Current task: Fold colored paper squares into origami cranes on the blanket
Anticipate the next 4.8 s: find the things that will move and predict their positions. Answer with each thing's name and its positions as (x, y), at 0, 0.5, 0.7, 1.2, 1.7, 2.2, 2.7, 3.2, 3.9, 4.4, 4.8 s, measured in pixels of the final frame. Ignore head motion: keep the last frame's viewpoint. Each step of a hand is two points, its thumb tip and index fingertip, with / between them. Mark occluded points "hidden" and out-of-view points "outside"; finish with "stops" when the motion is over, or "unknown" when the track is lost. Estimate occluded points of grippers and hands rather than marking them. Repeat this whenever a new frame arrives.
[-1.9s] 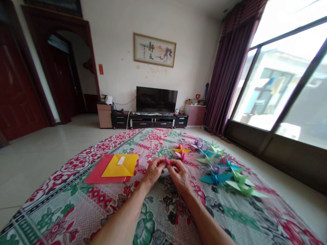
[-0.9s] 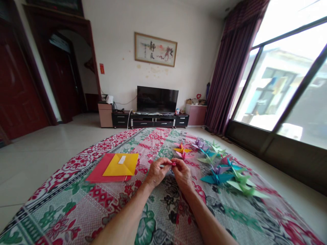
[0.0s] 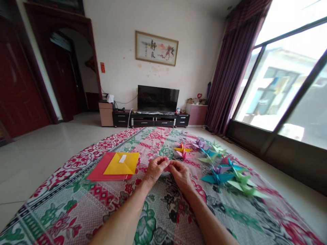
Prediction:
pink origami paper crane: (168, 167) (166, 167) (164, 166) (170, 160) (168, 160) (170, 162) (170, 163) stops
left hand: (169, 161)/(169, 162) (166, 159)/(167, 162) (165, 158)/(166, 161) (168, 159)/(166, 160) (170, 160)/(168, 159) (171, 163)/(172, 159) (173, 166)/(173, 162) (174, 165)/(173, 162) (169, 160)/(172, 160) (167, 159)/(170, 158) (169, 162)/(169, 155)
right hand: (169, 164)/(168, 164) (166, 167)/(166, 168) (165, 168)/(165, 167) (170, 163)/(170, 162) (171, 163)/(168, 163) (174, 160)/(170, 163) (175, 160)/(172, 165) (175, 162)/(173, 165) (175, 163)/(174, 167) (175, 162)/(174, 166) (173, 161)/(172, 164)

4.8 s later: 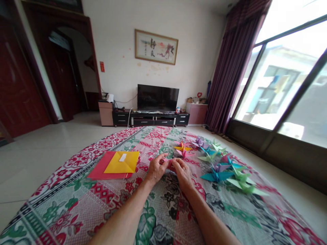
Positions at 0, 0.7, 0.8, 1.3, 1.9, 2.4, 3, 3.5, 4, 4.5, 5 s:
left hand: (169, 161)/(168, 154) (167, 160)/(166, 153) (165, 158)/(164, 152) (164, 160)/(166, 156) (165, 162)/(170, 159) (166, 161)/(168, 156) (170, 158)/(169, 163) (167, 158)/(167, 162) stops
right hand: (173, 160)/(172, 163) (176, 159)/(175, 162) (177, 158)/(177, 161) (175, 157)/(175, 161) (175, 159)/(173, 159) (172, 160)/(175, 155) (173, 160)/(173, 159) (174, 159)/(173, 160) stops

